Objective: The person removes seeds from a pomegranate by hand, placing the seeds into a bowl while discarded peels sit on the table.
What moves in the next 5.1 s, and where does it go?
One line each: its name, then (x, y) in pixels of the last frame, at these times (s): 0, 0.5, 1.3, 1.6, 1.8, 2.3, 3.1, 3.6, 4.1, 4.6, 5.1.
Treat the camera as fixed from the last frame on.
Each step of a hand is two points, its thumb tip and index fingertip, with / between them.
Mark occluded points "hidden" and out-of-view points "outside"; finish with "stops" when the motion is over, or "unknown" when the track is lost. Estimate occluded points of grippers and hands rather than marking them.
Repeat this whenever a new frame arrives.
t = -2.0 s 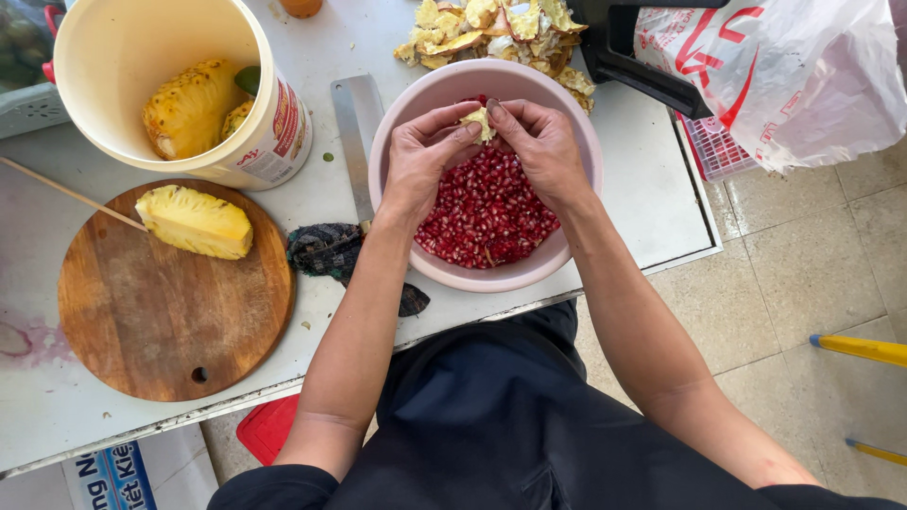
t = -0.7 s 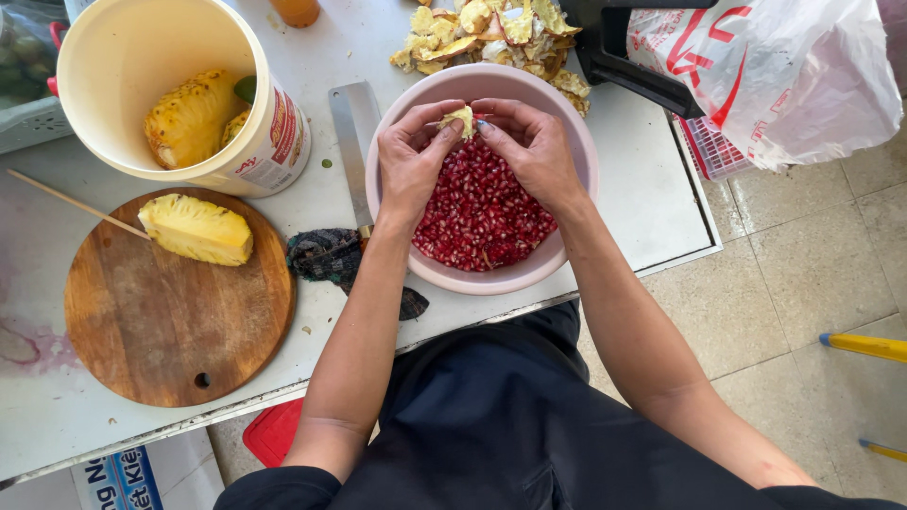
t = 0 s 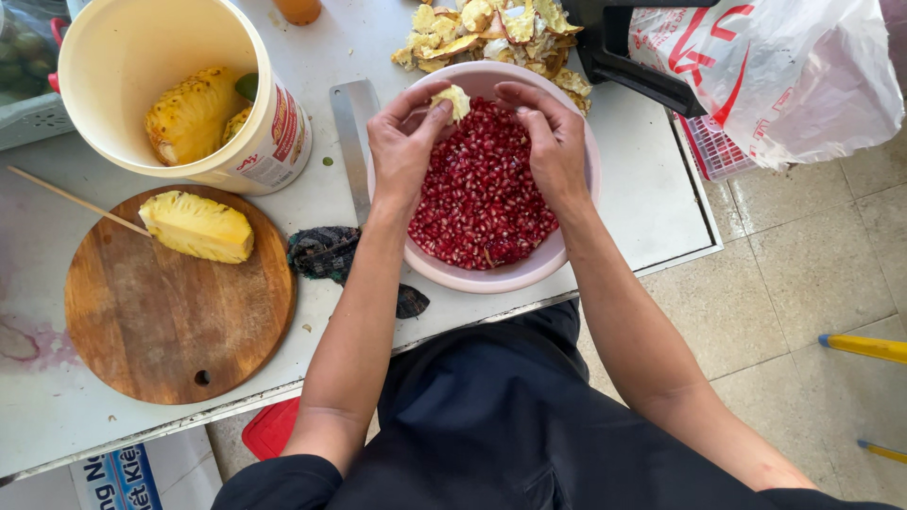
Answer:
pomegranate chunk with red seeds: (505, 249) (505, 249) (505, 249) (505, 249) (505, 249) (505, 249) (505, 249) (505, 249) (496, 227) (500, 214) (483, 113)
left hand: (448, 104)/(447, 82) (444, 31)/(448, 13) (496, 102)/(495, 89) (517, 126)/(516, 108) (512, 125)/(509, 114) (486, 84)/(475, 105) (490, 88)/(477, 105) (432, 60)/(426, 25) (445, 54)/(402, 23) (444, 63)/(451, 55) (522, 134)/(511, 81)
right hand: (527, 113)/(501, 89) (533, 130)/(525, 113) (530, 148)/(530, 140) (521, 112)/(524, 110) (521, 110)/(529, 105) (556, 68)/(551, 57) (542, 91)/(542, 82) (520, 244)/(499, 226) (516, 255)/(491, 237) (518, 241)/(506, 213) (528, 90)/(521, 86)

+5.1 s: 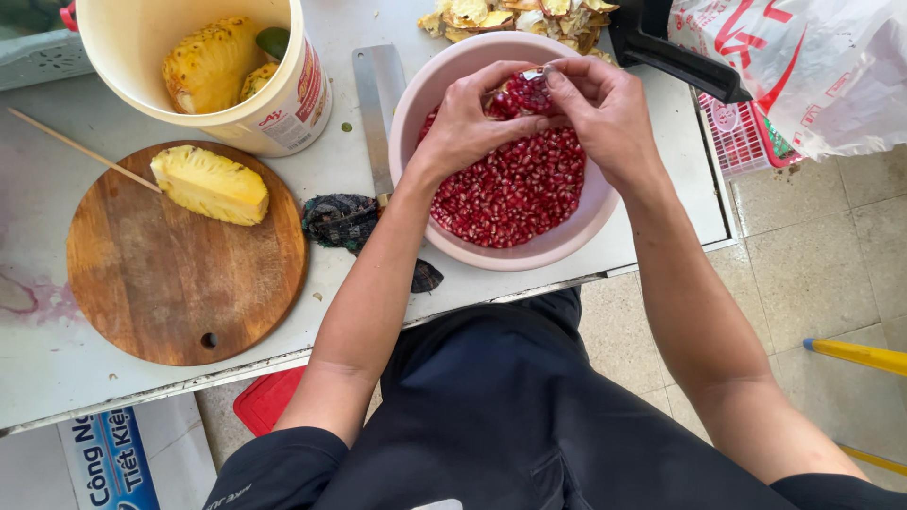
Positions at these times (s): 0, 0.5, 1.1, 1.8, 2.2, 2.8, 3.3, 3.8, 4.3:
pomegranate chunk with red seeds: (522, 96) (508, 94) (509, 103) (510, 114) (499, 108) (489, 115) (486, 114) (535, 76) (526, 88)
thin yellow pomegranate membrane: hidden hidden (529, 97) (532, 105) (548, 96) (527, 120) hidden hidden hidden
left hand: (542, 123)/(535, 66) (532, 114)/(519, 75) (534, 128)/(522, 93) (517, 150)/(539, 40) (524, 105)/(537, 66) (528, 100)/(528, 89) (482, 55)/(505, 46) (509, 85)/(518, 61) (522, 118)/(527, 58)
right hand: (553, 76)/(545, 72) (548, 84)/(534, 89) (548, 81)/(532, 99) (559, 73)/(555, 84) (587, 71)/(585, 78) (549, 95)/(553, 99) (555, 64)/(560, 51) (520, 112)/(548, 49) (529, 101)/(541, 62)

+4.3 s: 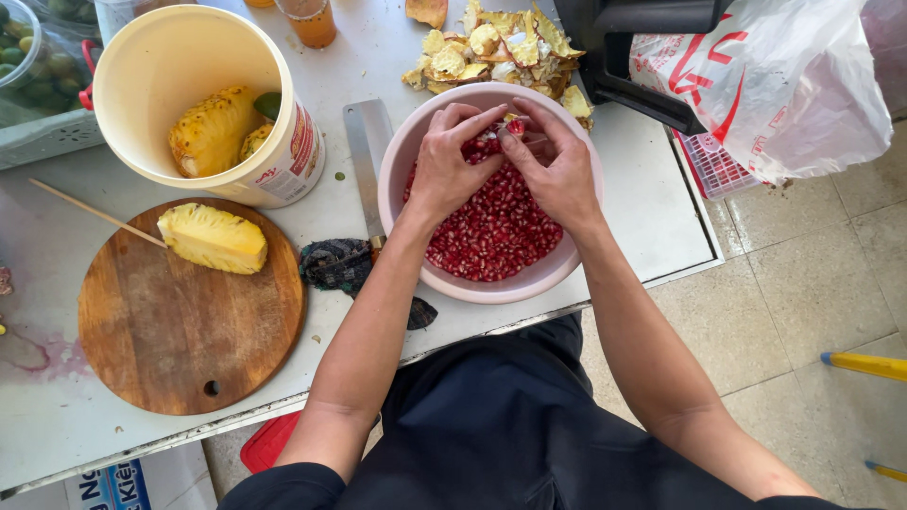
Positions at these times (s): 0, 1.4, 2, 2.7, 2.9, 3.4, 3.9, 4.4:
pomegranate chunk with red seeds: (502, 132) (489, 138) (492, 142) (487, 142) (484, 130) (489, 127) stops
left hand: (504, 157)/(503, 103) (485, 136)/(481, 129) (499, 136)/(503, 123) (484, 132)/(492, 115) (480, 131)/(487, 104) (485, 134)/(487, 102) (480, 127)/(479, 102) (493, 134)/(485, 107)
right hand: (507, 141)/(516, 106) (508, 147)/(507, 115) (503, 148)/(512, 121) (524, 116)/(523, 107) (540, 93)/(563, 44) (522, 105)/(516, 98) (558, 65)/(558, 47) (508, 114)/(499, 108)

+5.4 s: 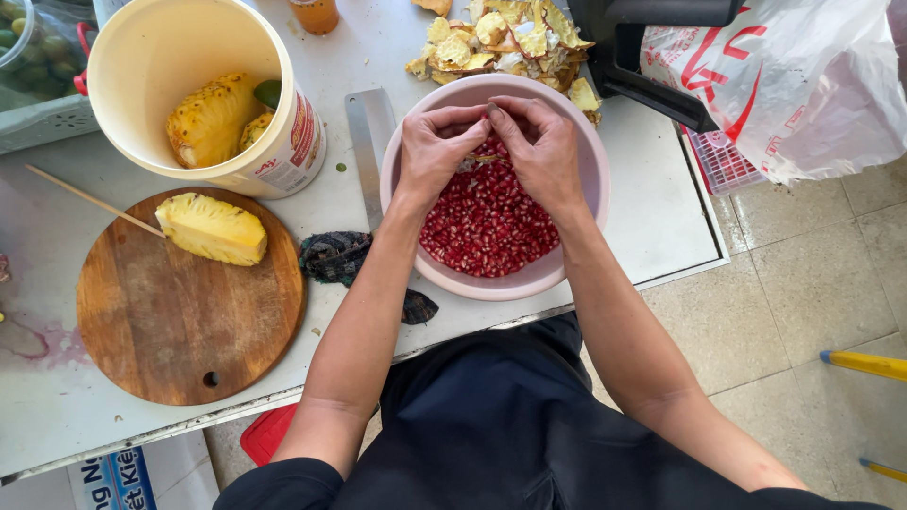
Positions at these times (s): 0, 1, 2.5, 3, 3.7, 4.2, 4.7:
pomegranate chunk with red seeds: (486, 127) (488, 129) (482, 136) (485, 125) (474, 160) (487, 151) (490, 119)
left hand: (486, 124)/(486, 108) (485, 126)/(486, 114) (471, 112)/(477, 104) (469, 113)/(475, 104) (476, 87)/(474, 77) (469, 50)/(461, 36) (471, 88)/(486, 107)
right hand: (493, 114)/(492, 104) (499, 113)/(495, 115) (489, 120)/(489, 110) (506, 111)/(500, 107) (510, 108)/(507, 103) (470, 162)/(478, 138) (507, 118)/(499, 130)

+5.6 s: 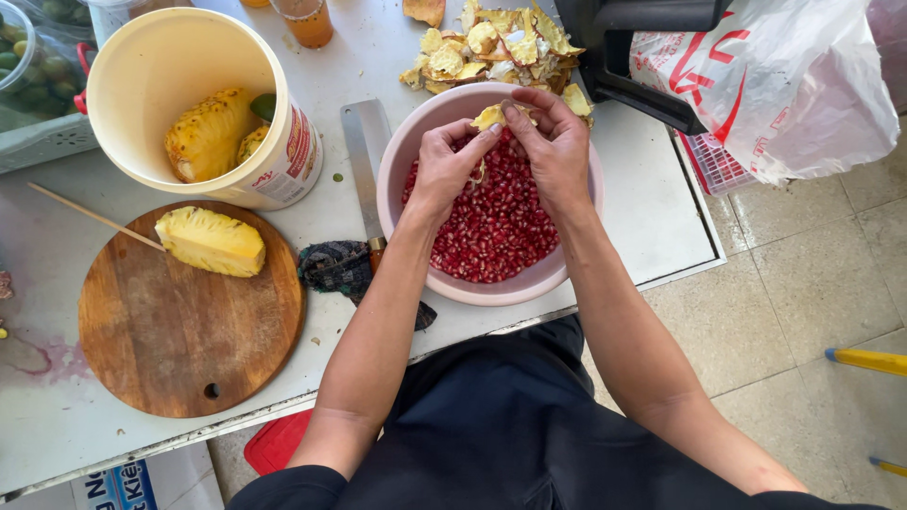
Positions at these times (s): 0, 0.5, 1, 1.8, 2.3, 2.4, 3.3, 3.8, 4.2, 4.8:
pomegranate chunk with red seeds: (479, 144) (477, 141) (476, 141) (467, 142) (474, 135) (476, 136) (485, 125) (486, 118) (487, 125) (481, 130)
left hand: (497, 131)/(499, 136) (491, 121)/(491, 118) (492, 118)/(495, 113) (436, 101)/(479, 103) (447, 106)/(448, 83) (450, 108)/(453, 82) (503, 139)/(481, 100) (491, 131)/(485, 92) (482, 132)/(485, 95) (482, 137)/(487, 94)
right hand: (513, 113)/(515, 92) (510, 115)/(511, 93) (503, 117)/(509, 85) (530, 99)/(545, 67) (477, 142)/(477, 130) (483, 136)/(485, 128) (509, 111)/(504, 108) (512, 109)/(503, 115) (514, 114)/(503, 116) (496, 127)/(496, 125)

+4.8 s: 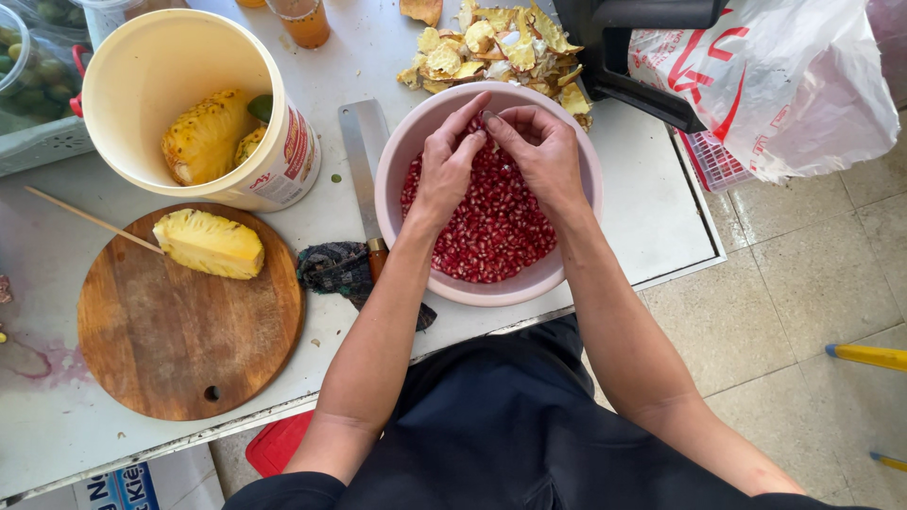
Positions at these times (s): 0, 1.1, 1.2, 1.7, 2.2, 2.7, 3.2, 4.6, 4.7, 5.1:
pomegranate chunk with red seeds: (479, 127) (490, 126) (488, 128) (491, 133) (498, 123) (484, 125) (492, 128) (486, 143) stops
left hand: (480, 135)/(486, 92) (472, 117)/(482, 99) (474, 119)/(488, 102) (507, 146)/(498, 107) (488, 123)/(497, 103) (459, 113)/(473, 105) (477, 117)/(485, 115) (479, 110)/(489, 91) stops
right hand: (495, 125)/(495, 123) (518, 111)/(507, 114) (516, 111)/(508, 104) (515, 114)/(503, 108) (527, 103)/(513, 96) (517, 116)/(512, 104) (514, 110)/(503, 109) (495, 123)/(491, 128) (505, 119)/(490, 128) (502, 119)/(491, 127)

